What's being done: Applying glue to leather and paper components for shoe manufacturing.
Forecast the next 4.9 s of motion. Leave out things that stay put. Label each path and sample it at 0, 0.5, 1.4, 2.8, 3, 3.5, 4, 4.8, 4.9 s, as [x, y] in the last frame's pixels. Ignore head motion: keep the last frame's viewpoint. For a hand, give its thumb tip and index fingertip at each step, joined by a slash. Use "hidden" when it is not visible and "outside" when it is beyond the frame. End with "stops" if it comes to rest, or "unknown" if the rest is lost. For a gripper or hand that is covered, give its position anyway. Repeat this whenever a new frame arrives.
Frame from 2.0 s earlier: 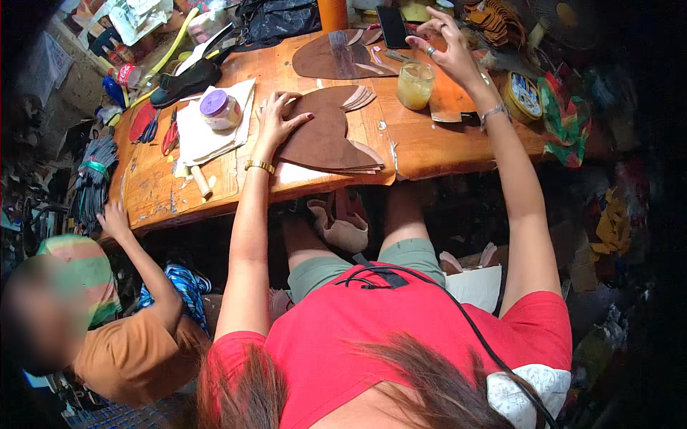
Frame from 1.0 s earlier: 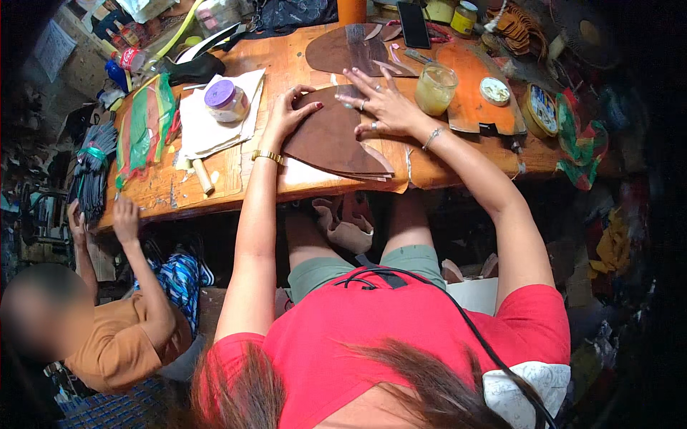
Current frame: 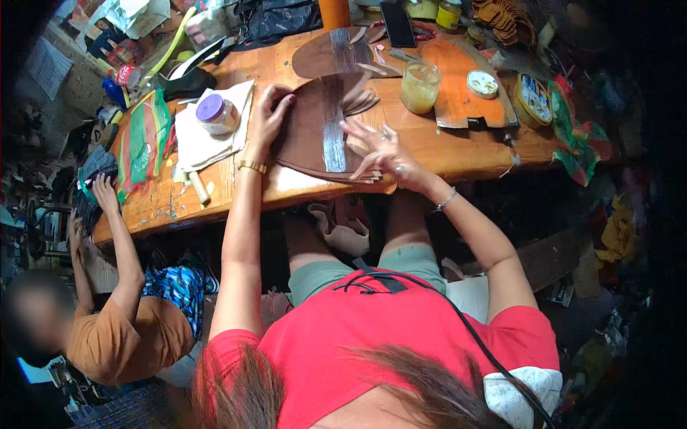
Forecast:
brown leather shoe upper: [317, 121] [310, 60] stops
brown leather shoe upper: hidden [316, 138] [316, 138] [316, 138] [316, 138] [316, 138] [316, 138] [308, 122] [298, 87]
left hand: [291, 95]/[289, 91] [288, 42]/[289, 39] [309, 119]/[290, 100] [302, 117]/[288, 103] [301, 117]/[284, 103] [301, 116]/[284, 103] [301, 116]/[284, 103] [274, 96]/[273, 88] [263, 76]/[262, 67]
right hand: [370, 168]/[353, 177] [414, 142]/[385, 139] [399, 93]/[415, 80] [344, 122]/[327, 94] [350, 143]/[326, 118] [341, 154]/[318, 122] [345, 170]/[324, 152] [403, 121]/[374, 103] [409, 119]/[382, 109]

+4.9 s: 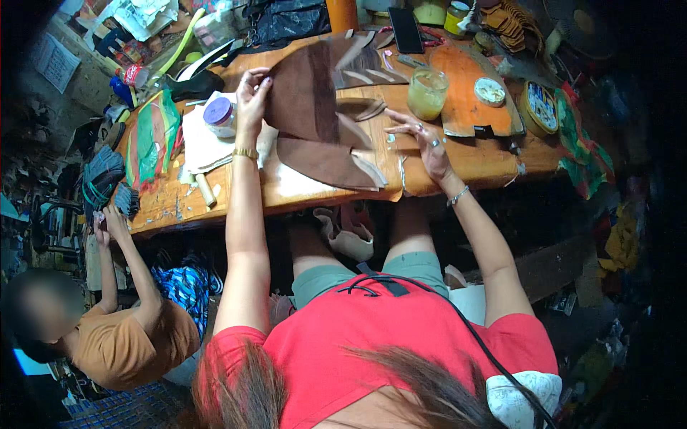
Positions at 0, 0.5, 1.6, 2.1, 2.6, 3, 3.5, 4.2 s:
brown leather shoe upper: [306, 92] [301, 69] stops
left hand: [271, 79]/[270, 71] [272, 60]/[272, 54] [314, 129]/[288, 115] [309, 128]/[286, 112] [299, 117]/[291, 104] stops
right hand: [416, 126]/[389, 116] [410, 145]/[387, 139] [416, 68]/[435, 69] [378, 148]/[366, 121] [350, 125]/[341, 107] [351, 135]/[349, 102] [354, 146]/[338, 111] [352, 199]/[331, 159]

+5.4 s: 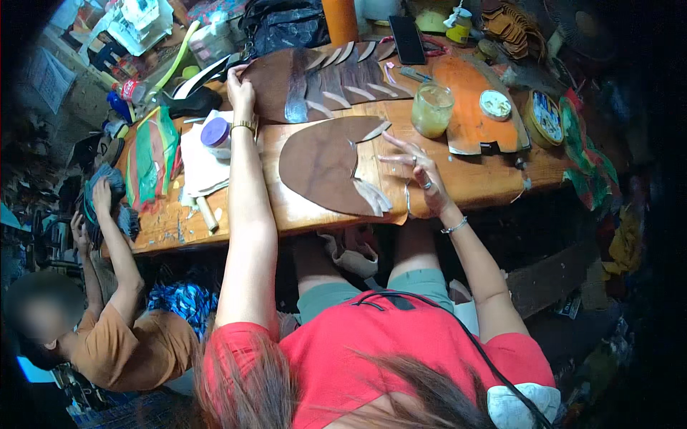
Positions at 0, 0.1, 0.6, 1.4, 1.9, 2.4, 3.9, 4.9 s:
brown leather shoe upper: [324, 166] [324, 166] [324, 166] [324, 166] [324, 166] [324, 166] [326, 157] [343, 73]
left hand: [246, 76]/[245, 65] [243, 83]/[240, 74] [269, 71]/[263, 65] [317, 145]/[292, 127] [302, 134]/[290, 118] [302, 137]/[293, 122] [297, 132]/[290, 125] [321, 62]/[305, 46]
right hand: [418, 172]/[382, 160] [416, 173]/[381, 161] [418, 120]/[425, 94] [414, 85]/[436, 86] [378, 153]/[370, 122] [352, 150]/[346, 112] [390, 186]/[360, 175] [411, 157]/[415, 133]

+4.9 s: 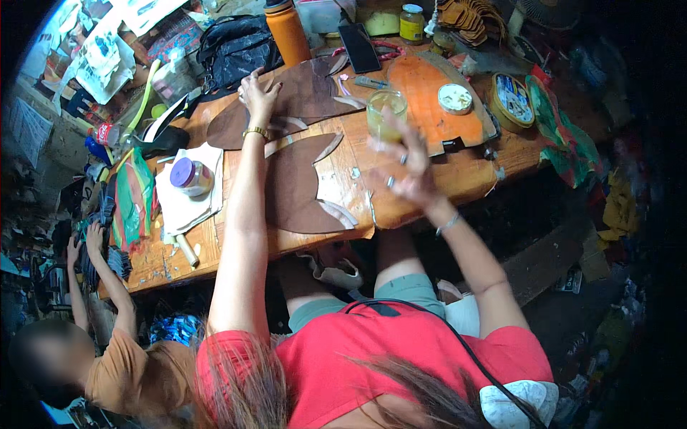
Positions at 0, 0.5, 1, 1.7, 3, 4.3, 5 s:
brown leather shoe upper: [295, 184] [295, 184] [295, 184] [295, 184] [295, 184] [285, 95] [282, 99]
left hand: [278, 84]/[261, 71] [281, 168]/[266, 149] [280, 167]/[258, 155] [281, 165]/[256, 154] [280, 167]/[258, 151] [260, 83]/[256, 74] [283, 168]/[268, 152]
right hand: [369, 170]/[371, 145] [389, 138]/[382, 107] [383, 66]/[399, 66] [318, 171]/[306, 151] [329, 223]/[305, 203] [397, 148]/[348, 182] [316, 170]/[307, 142]

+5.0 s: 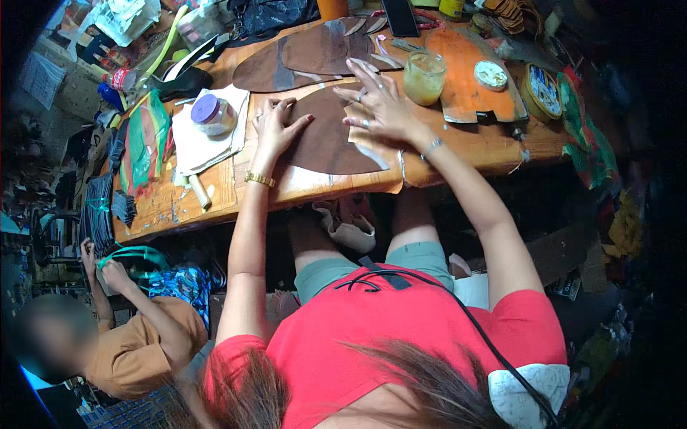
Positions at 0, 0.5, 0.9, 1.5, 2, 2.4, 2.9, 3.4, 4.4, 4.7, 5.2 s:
brown leather shoe upper: [324, 131] [324, 131] [324, 131] [324, 131] [324, 131] [324, 131] [299, 75] [304, 56] stops
left hand: [310, 116]/[295, 100] [313, 117]/[298, 101] [313, 117]/[297, 101] [312, 116]/[293, 96] [312, 114]/[294, 93] [310, 114]/[292, 93] [268, 59]/[267, 51] [280, 37]/[280, 32] [201, 235]/[202, 220] [233, 285]/[231, 278] [265, 261]/[265, 256]
right hand: [347, 121]/[339, 92] [339, 113]/[324, 85] [360, 178]/[331, 143] [352, 188]/[334, 153] [347, 209]/[335, 170] [344, 194]/[329, 155] [394, 145]/[376, 134] [377, 169]/[374, 142] [379, 149]/[376, 121] [382, 141]/[379, 115] [380, 144]/[378, 117]

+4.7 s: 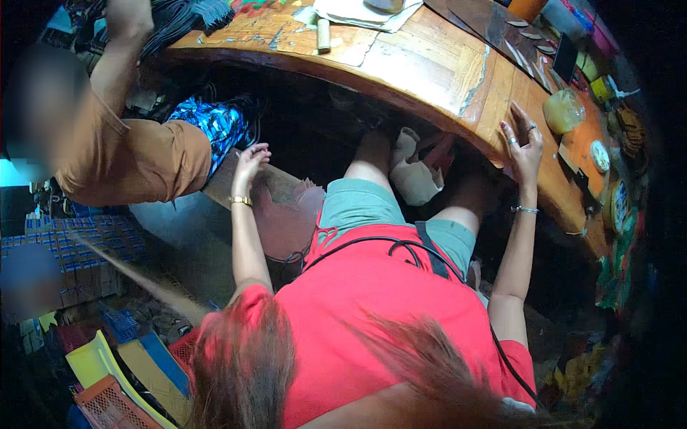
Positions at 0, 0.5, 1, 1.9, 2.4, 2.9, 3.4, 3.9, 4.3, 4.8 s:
rectangular metal glue can: hidden hidden hidden hidden hidden hidden hidden [305, 122] [354, 116] [599, 164]
left hand: [266, 150]/[268, 144] [311, 149]/[313, 145] [360, 141]/[362, 137] [336, 122]/[336, 118] [269, 81]/[272, 78] [123, 51]/[133, 35] [340, 115]/[336, 106] [296, 106]/[287, 120] [322, 63]/[296, 95] [599, 130]/[627, 129]
right hand: [502, 124]/[513, 105] [499, 125]/[512, 106] [499, 125]/[509, 108] [489, 136]/[504, 112] [488, 140]/[502, 113] [488, 140]/[503, 114] [489, 132]/[502, 112] [470, 140]/[492, 116] [351, 190]/[432, 106] [545, 205]/[623, 201]

